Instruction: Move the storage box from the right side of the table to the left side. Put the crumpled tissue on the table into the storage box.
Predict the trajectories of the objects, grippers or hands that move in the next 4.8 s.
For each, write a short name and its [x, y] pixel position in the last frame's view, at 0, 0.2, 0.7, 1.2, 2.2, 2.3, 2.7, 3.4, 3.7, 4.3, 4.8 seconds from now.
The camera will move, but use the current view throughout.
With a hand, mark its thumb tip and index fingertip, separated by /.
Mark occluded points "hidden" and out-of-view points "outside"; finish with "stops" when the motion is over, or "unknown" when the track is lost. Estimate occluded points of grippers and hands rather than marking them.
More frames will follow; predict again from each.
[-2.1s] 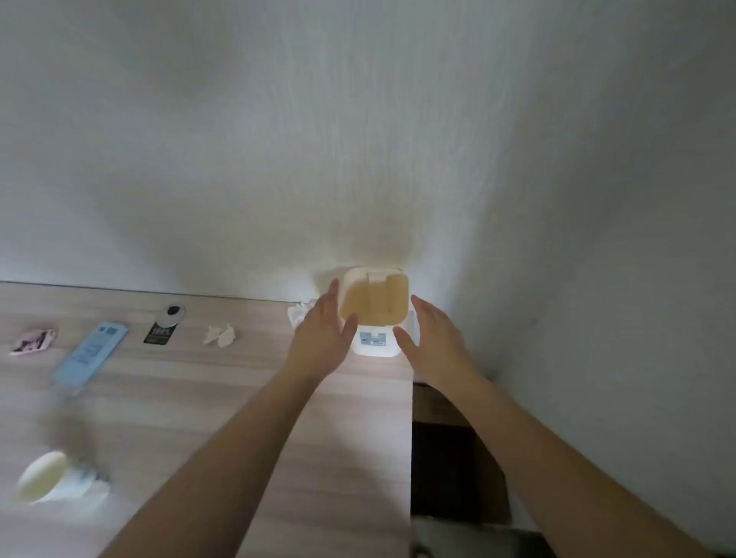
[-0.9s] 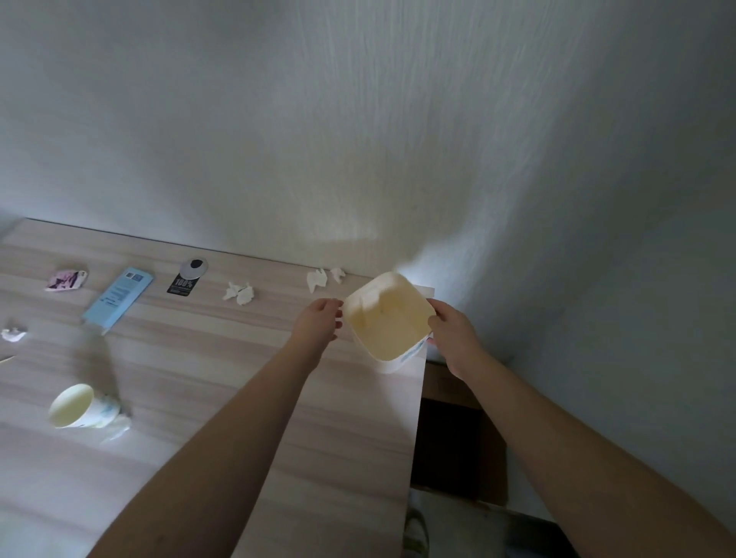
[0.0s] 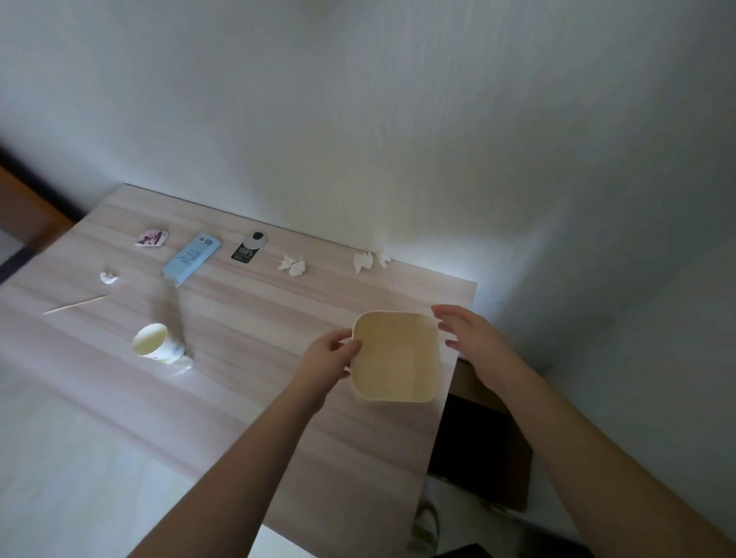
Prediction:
cream plastic storage box: [396, 357] [370, 358] [319, 364] [160, 423] [184, 371] [205, 357] [238, 312] [276, 273] [275, 274] [262, 279] [271, 281]
small crumpled white tissue: [384, 260] [384, 260] [384, 260] [384, 260] [384, 260] [384, 260] [384, 260] [384, 260] [384, 260] [369, 260] hidden
left hand: [356, 344]/[360, 336] [327, 348]/[334, 340] [274, 367]/[282, 354] [106, 435]/[123, 414] [139, 367]/[153, 354] [163, 351]/[173, 343] [200, 301]/[213, 293] [250, 264]/[256, 256] [246, 262]/[254, 256] [232, 269]/[241, 263] [244, 270]/[250, 262]
right hand: [443, 313]/[427, 309] [434, 311]/[419, 310] [404, 335]/[386, 332] [254, 391]/[237, 387] [290, 337]/[275, 331] [310, 331]/[294, 324] [344, 299]/[328, 291] [365, 265]/[373, 260] [366, 269]/[375, 257] [363, 257]/[365, 254] [281, 257]/[280, 247]

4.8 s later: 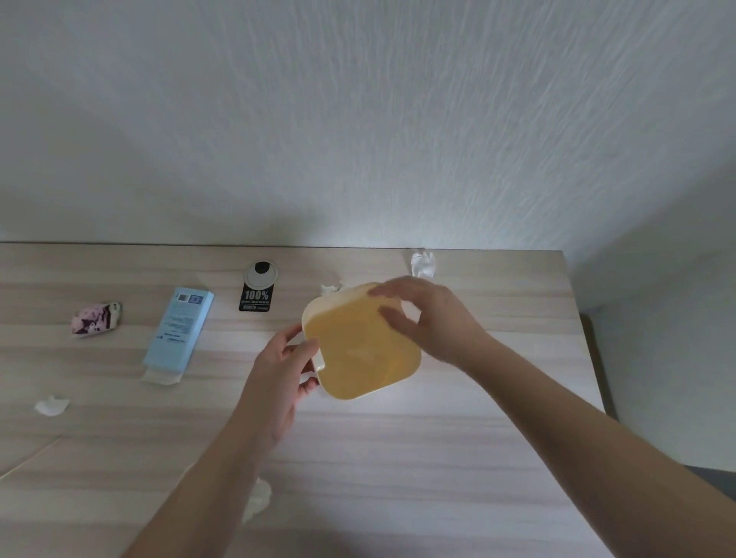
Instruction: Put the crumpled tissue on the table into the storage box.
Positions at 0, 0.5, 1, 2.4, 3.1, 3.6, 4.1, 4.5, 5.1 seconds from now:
cream plastic storage box: [361, 342] [334, 350] [325, 363] [227, 398] [308, 423] [381, 542] outside outside outside
left hand: [316, 341]/[314, 324] [286, 352]/[287, 334] [276, 373]/[281, 354] [164, 414]/[172, 387] [247, 422]/[250, 395] [315, 531]/[315, 485] outside outside outside
right hand: [383, 309]/[372, 294] [427, 285]/[412, 269] [372, 310]/[363, 305] [361, 310]/[349, 303] [336, 410]/[325, 397] outside/[395, 536] outside outside outside/[162, 529]

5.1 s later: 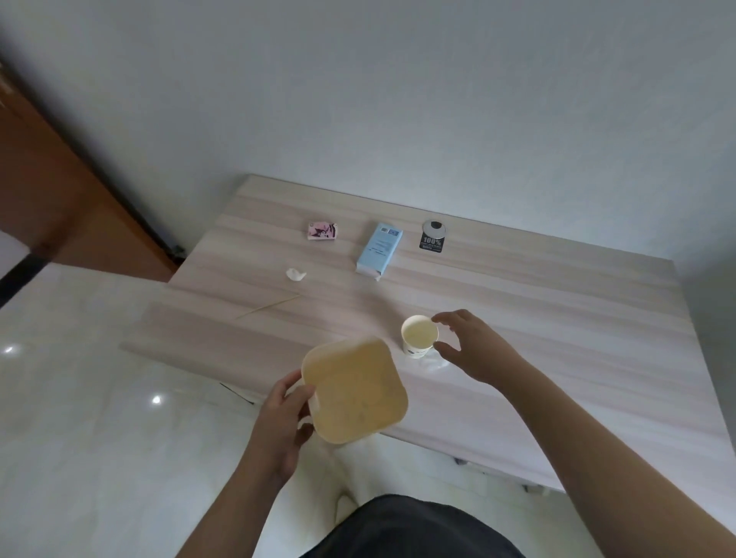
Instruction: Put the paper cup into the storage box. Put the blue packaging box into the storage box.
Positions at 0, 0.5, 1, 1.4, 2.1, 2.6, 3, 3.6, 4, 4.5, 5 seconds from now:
cream plastic storage box: [354, 390] [366, 378] [366, 367] [370, 363] [377, 356] [377, 356] [371, 360] [362, 374] [355, 366] [321, 365] [327, 342]
crumpled white tissue: [435, 360] [435, 360] [435, 360] [435, 360] [435, 360] [435, 360] [425, 368] [427, 332] [358, 349] hidden hidden
paper cup: [419, 336] [418, 334] [417, 340] [414, 298] [398, 297] [377, 357] [372, 362] [363, 376] [358, 372] [329, 365] [333, 346]
left hand: [310, 389]/[310, 371] [325, 373]/[324, 356] [326, 367]/[323, 354] [333, 358]/[327, 345] [342, 351]/[336, 342] [343, 350]/[338, 341] [332, 361]/[329, 351] [322, 371]/[319, 358] [320, 359]/[320, 347] [279, 361]/[281, 351] [287, 341]/[292, 332]
right hand: [436, 345]/[433, 319] [418, 354]/[427, 304] [421, 354]/[418, 311] [411, 319]/[422, 266] [406, 329]/[398, 296] [445, 329]/[438, 316] [438, 382]/[420, 356] [429, 333]/[421, 334] [372, 358]/[360, 333] [359, 340]/[351, 334] [395, 313]/[388, 312]

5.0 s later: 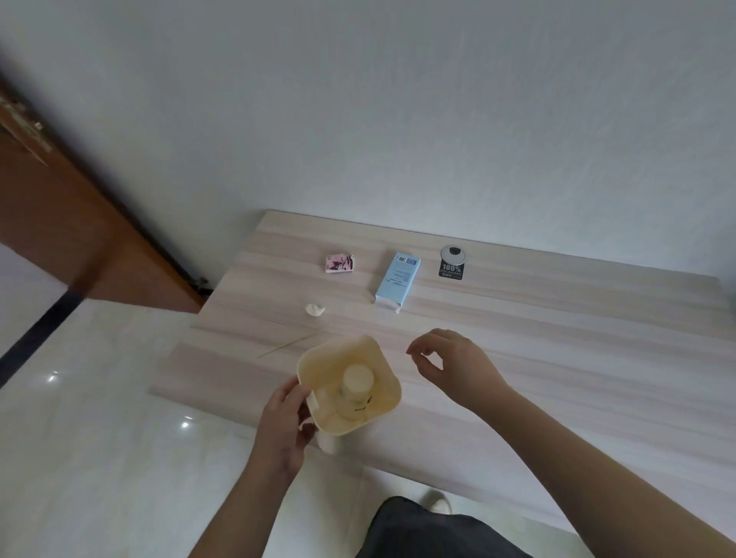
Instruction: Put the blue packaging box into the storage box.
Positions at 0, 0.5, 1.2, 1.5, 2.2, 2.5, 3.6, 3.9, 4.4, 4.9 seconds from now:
cream plastic storage box: [348, 387] [340, 355] [294, 303] [300, 298] [322, 299] [320, 300] [360, 313] [359, 318] [297, 344] [224, 359]
paper cup: [355, 389] [349, 359] [299, 305] [306, 300] [330, 298] [329, 299] [366, 313] [339, 321] [291, 335] [240, 351]
blue packaging box: [398, 280] [398, 280] [398, 280] [398, 280] [397, 279] [398, 281] [388, 273] [381, 299] [291, 360] [222, 361]
left hand: [308, 388]/[312, 377] [302, 356]/[307, 348] [260, 294]/[267, 286] [268, 287]/[273, 278] [289, 291]/[295, 283] [288, 292]/[292, 287] [335, 290]/[338, 285] [330, 301]/[332, 292] [261, 326]/[272, 316] [182, 349]/[202, 349]
right hand: [417, 358]/[410, 357] [410, 334]/[404, 335] [371, 309]/[371, 307] [384, 302]/[385, 305] [395, 308]/[391, 317] [396, 314]/[391, 316] [428, 256]/[421, 257] [390, 269]/[382, 271] [256, 292]/[253, 282] [251, 291]/[240, 289]

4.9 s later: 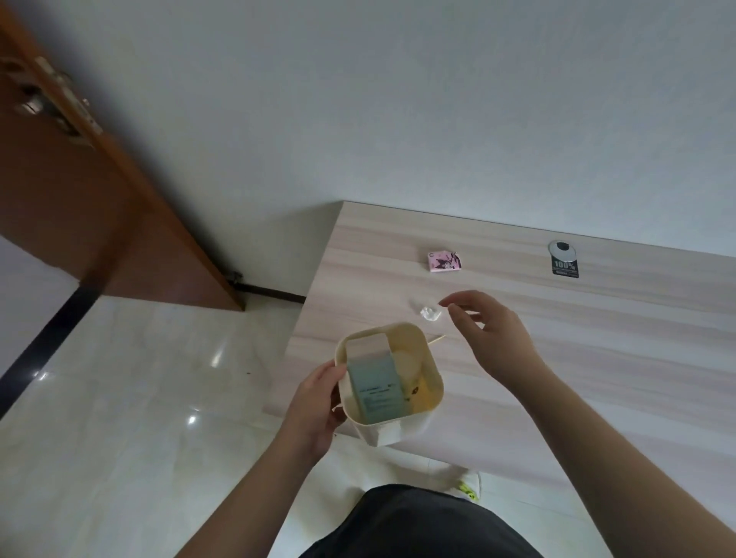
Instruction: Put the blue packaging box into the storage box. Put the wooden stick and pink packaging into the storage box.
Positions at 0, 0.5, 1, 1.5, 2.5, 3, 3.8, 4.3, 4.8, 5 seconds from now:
cream plastic storage box: [390, 381] [353, 371] [369, 347] [376, 346] [359, 340] [357, 328] [384, 299] [389, 278] [385, 266] [386, 275]
small crumpled white tissue: [431, 313] [431, 313] [431, 313] [431, 313] [431, 313] [429, 314] [454, 306] [373, 327] [367, 315] [368, 321]
paper cup: [407, 370] [372, 359] [384, 333] [389, 334] [373, 329] [375, 315] [398, 289] [402, 268] [398, 254] [399, 262]
blue packaging box: [376, 381] [341, 373] [356, 355] [364, 353] [345, 342] [345, 331] [372, 300] [377, 281] [374, 267] [374, 274]
small pink packet: [444, 261] [444, 261] [444, 261] [444, 261] [444, 261] [444, 261] [444, 261] [444, 261] [436, 268] [438, 286]
left hand: [343, 371]/[357, 369] [311, 364]/[323, 358] [329, 345]/[335, 333] [338, 344]/[341, 333] [320, 327]/[325, 316] [321, 317]/[329, 307] [350, 290]/[352, 281] [358, 271]/[360, 263] [353, 257]/[355, 252] [352, 266]/[355, 258]
right hand: [451, 306]/[441, 305] [443, 356]/[440, 342] [417, 354]/[408, 341] [449, 362]/[440, 359] [370, 309]/[374, 308] [423, 314]/[426, 312] [453, 294]/[452, 292] [440, 248]/[439, 234] [448, 280]/[435, 254] [450, 296]/[439, 274]

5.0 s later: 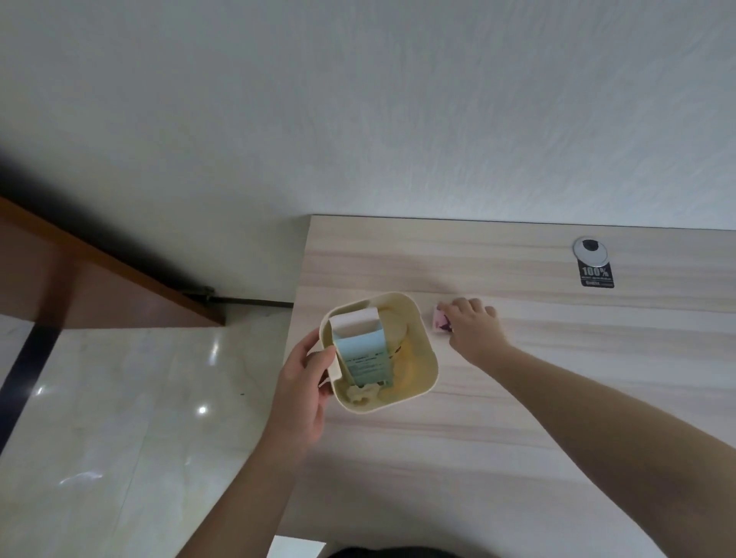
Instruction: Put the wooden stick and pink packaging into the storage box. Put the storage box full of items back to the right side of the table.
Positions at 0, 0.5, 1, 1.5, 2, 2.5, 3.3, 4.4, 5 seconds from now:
cream plastic storage box: [378, 352] [381, 373] [349, 397] [334, 453] [365, 498] [400, 537] outside outside outside
small crumpled white tissue: [363, 392] [365, 412] [346, 428] [323, 448] hidden hidden hidden hidden hidden
paper cup: [393, 330] [394, 355] [363, 374] [381, 432] [393, 505] outside hidden hidden hidden
blue packaging box: [362, 351] [363, 375] [329, 396] [324, 434] [340, 485] [393, 503] outside outside outside
small pink packet: [443, 320] [467, 326] [350, 442] [334, 510] outside hidden hidden outside outside
left hand: [330, 350]/[333, 331] [332, 372]/[334, 351] [293, 393]/[298, 369] [259, 422]/[289, 389] outside/[300, 415] outside/[332, 464] outside outside outside
right hand: [459, 335]/[443, 306] [471, 324]/[462, 319] [409, 378]/[396, 367] [388, 384]/[382, 376] [383, 441]/[366, 423] [486, 478]/[453, 469] unknown

